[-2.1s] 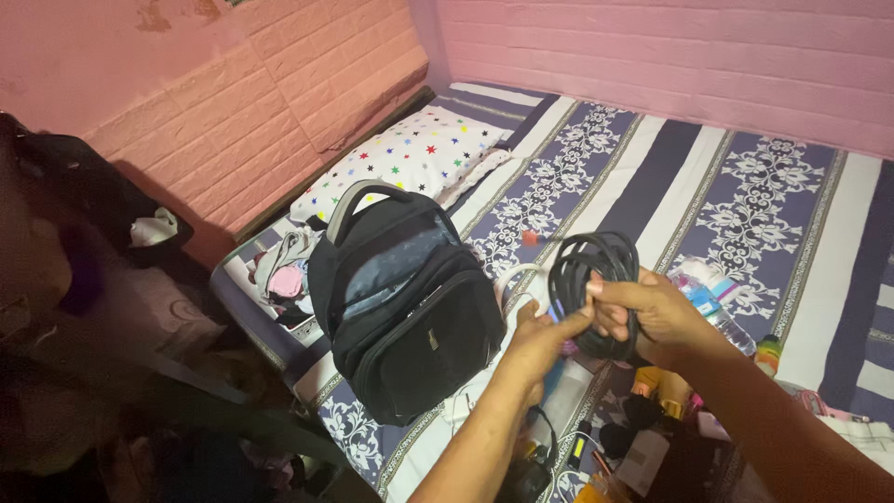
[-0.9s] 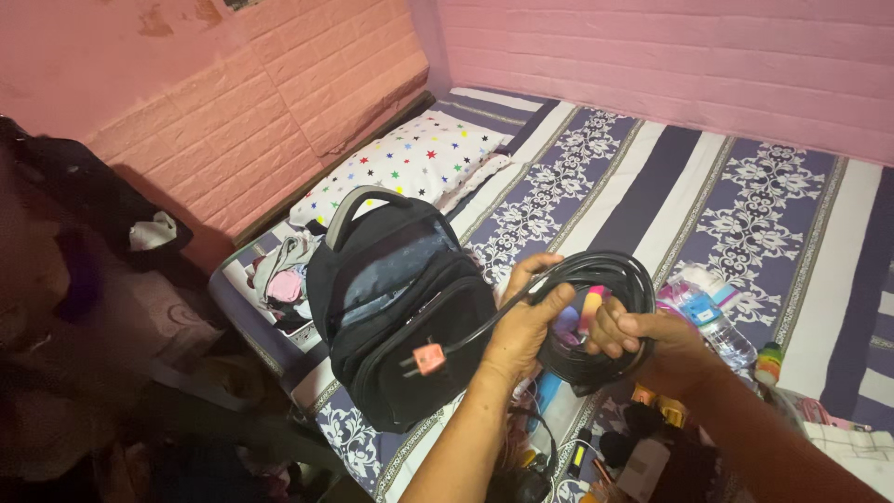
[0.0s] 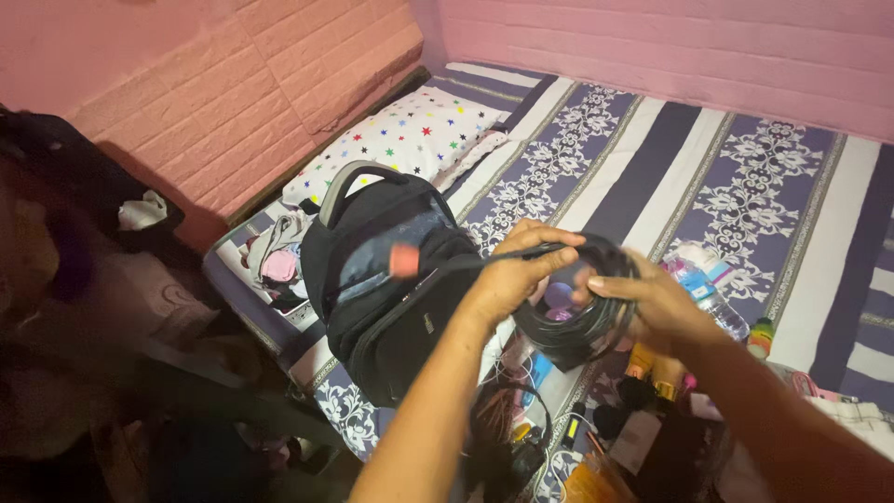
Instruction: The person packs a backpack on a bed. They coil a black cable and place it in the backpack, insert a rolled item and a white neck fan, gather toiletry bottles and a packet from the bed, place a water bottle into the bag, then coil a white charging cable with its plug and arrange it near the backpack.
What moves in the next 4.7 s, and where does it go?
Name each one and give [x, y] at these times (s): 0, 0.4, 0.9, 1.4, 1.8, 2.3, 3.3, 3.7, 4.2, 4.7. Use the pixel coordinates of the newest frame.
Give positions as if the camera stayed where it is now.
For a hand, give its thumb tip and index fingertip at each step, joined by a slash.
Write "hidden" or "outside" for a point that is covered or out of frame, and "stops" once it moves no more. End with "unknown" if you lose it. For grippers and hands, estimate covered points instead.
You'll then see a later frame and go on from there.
black extension cable with orange plug: [576, 300] [586, 328] [579, 291] [587, 324] [602, 327] [583, 291] [580, 325] [588, 302] [581, 300] [573, 299]
left hand: [574, 257]/[580, 243] [600, 288]/[585, 249] [554, 276]/[556, 274] [566, 307]/[562, 286] [572, 308]/[556, 239] [563, 288]/[562, 255] [573, 319]/[576, 303] [555, 319]/[552, 274] [542, 310]/[535, 263] [536, 325]/[542, 261]
right hand: [597, 282]/[591, 261] [569, 298]/[562, 253] [591, 269]/[594, 248] [614, 332]/[592, 302] [626, 326]/[621, 311] [591, 292]/[598, 268] [592, 312]/[583, 287] [612, 294]/[601, 270] [602, 288]/[606, 267] [586, 287]/[577, 267]

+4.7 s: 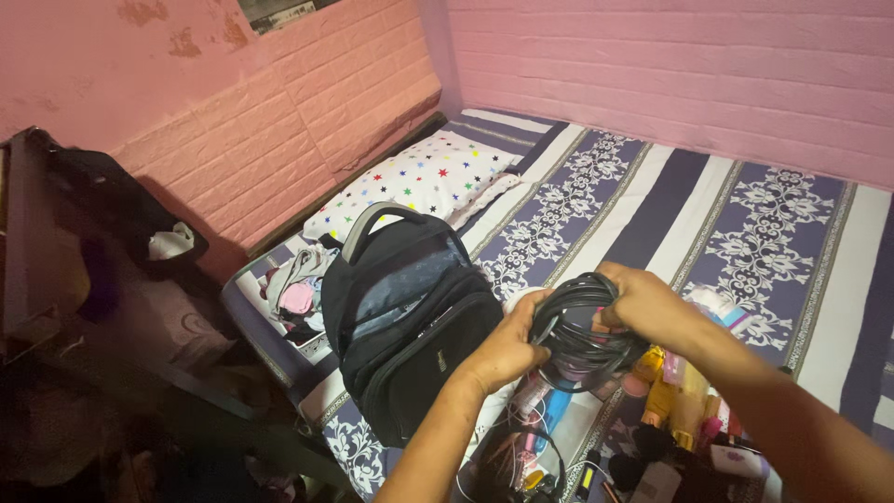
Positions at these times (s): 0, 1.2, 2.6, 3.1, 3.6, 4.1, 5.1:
black extension cable with orange plug: [584, 330] [588, 340] [544, 370] [586, 345] [576, 335] [562, 331] [560, 295]
left hand: [547, 355]/[553, 291] [571, 334]/[542, 246] [537, 332]/[558, 304] [574, 320]/[566, 309] [551, 287]/[555, 303] [534, 284]/[545, 304] [523, 274]/[534, 287]
right hand: [597, 318]/[588, 298] [587, 329]/[580, 306] [633, 347]/[628, 373] [633, 276]/[623, 276] [573, 322]/[574, 281] [559, 340]/[564, 290] [576, 290]/[576, 277]

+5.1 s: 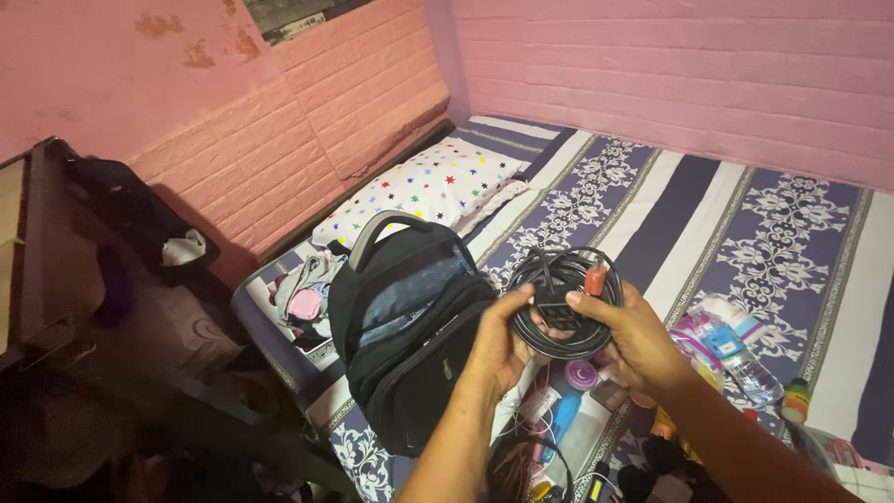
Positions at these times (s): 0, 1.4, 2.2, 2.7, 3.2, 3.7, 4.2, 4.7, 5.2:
black extension cable with orange plug: [563, 302] [553, 334] [539, 359] [525, 407] [520, 403] [428, 376] [385, 347] [399, 329] [434, 273]
left hand: [527, 281]/[537, 294] [548, 334]/[522, 309] [538, 363]/[501, 337] [519, 416]/[508, 369] [507, 418]/[479, 365] [415, 381]/[410, 333] [366, 329]/[376, 307] [385, 336]/[386, 283] [374, 266]/[366, 251]
right hand: [579, 297]/[579, 283] [565, 315]/[564, 313] [541, 363]/[545, 319] [531, 354]/[518, 355] [522, 318]/[521, 322] [425, 295]/[434, 308] [373, 342]/[373, 295] [400, 326]/[392, 272] [442, 280]/[436, 231]

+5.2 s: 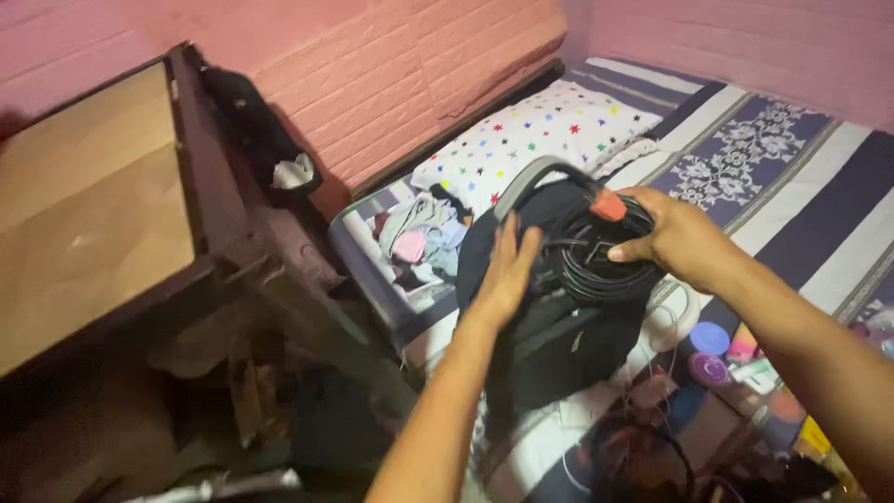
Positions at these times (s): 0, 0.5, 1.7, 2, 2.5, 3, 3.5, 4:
black extension cable with orange plug: [601, 249] [613, 229] [596, 230] [600, 264] [589, 298] [574, 313] [573, 311] [583, 319]
left hand: [538, 232]/[511, 212] [596, 361]/[583, 332] [593, 370]/[598, 366] [587, 327]/[544, 266] [606, 329]/[587, 254] [571, 304]/[571, 277] [568, 302]/[567, 285] [579, 328]/[578, 312]
right hand: [613, 258]/[609, 202] [618, 242]/[631, 194] [598, 238]/[610, 193] [610, 272]/[611, 222] [593, 308]/[579, 281] [587, 300]/[591, 254] [616, 361]/[595, 314] [630, 375]/[608, 333]

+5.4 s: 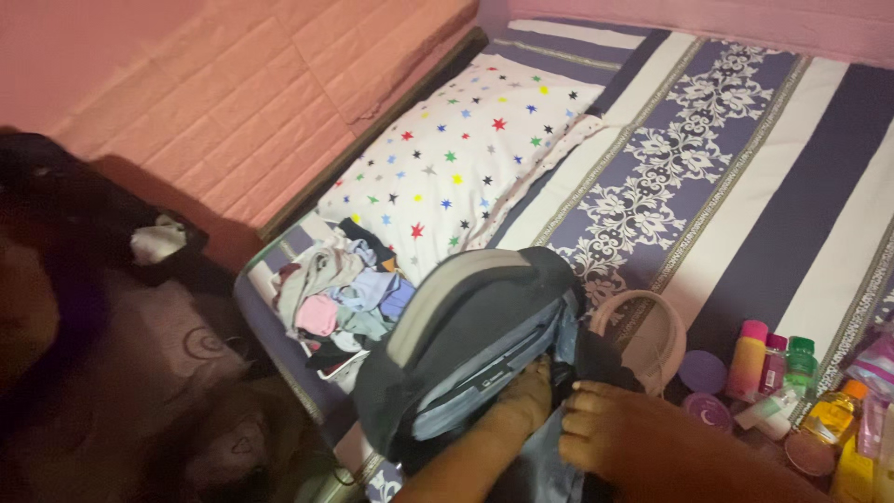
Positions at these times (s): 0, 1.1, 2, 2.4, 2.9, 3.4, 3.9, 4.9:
black backpack with grey handle: [496, 391] [509, 404] [503, 405] [494, 414] [491, 409] [479, 399] [493, 380] [493, 380]
left hand: [547, 390]/[542, 351] [441, 380]/[376, 328] [508, 406]/[411, 348] [614, 494]/[543, 412] [556, 434]/[523, 407] [627, 415]/[633, 340] [684, 395]/[698, 334] [689, 364]/[671, 337]
right hand: [590, 473]/[581, 455] [610, 485]/[585, 476] [604, 462]/[550, 423] [584, 439]/[569, 364] [572, 440]/[566, 366] [616, 435]/[615, 343] [737, 416]/[729, 340] [765, 418]/[729, 349]

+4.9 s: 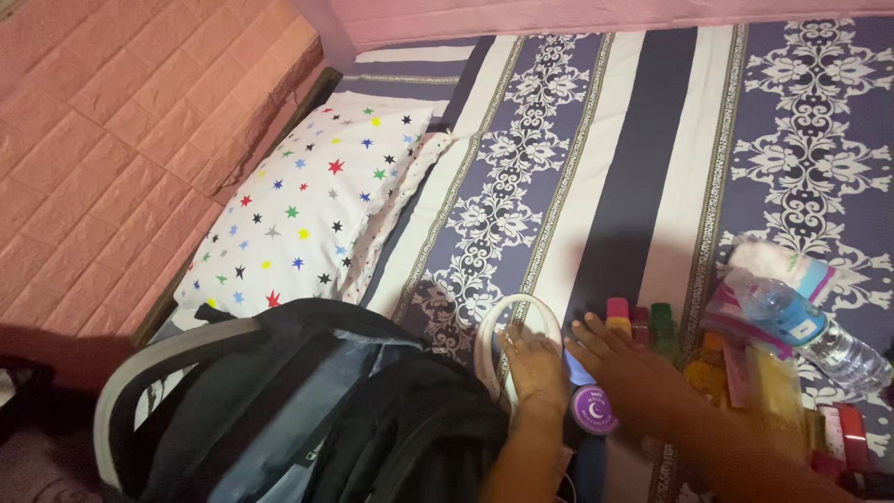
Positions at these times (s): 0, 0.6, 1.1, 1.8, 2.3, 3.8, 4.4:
white neck fan: [517, 342] [504, 312] [521, 245] [490, 191] [286, 263] [149, 395] [88, 417]
left hand: [555, 355]/[538, 332] [540, 330]/[517, 321] [506, 252]/[512, 234] [291, 226]/[407, 201] [96, 268]/[190, 256] [7, 352]/outside outside/[12, 388]
right hand: [610, 398]/[570, 338] [582, 349]/[539, 318] [562, 325]/[535, 270] [556, 170]/[603, 130] [352, 233]/[404, 214] [54, 439]/[204, 327] outside/[5, 397]

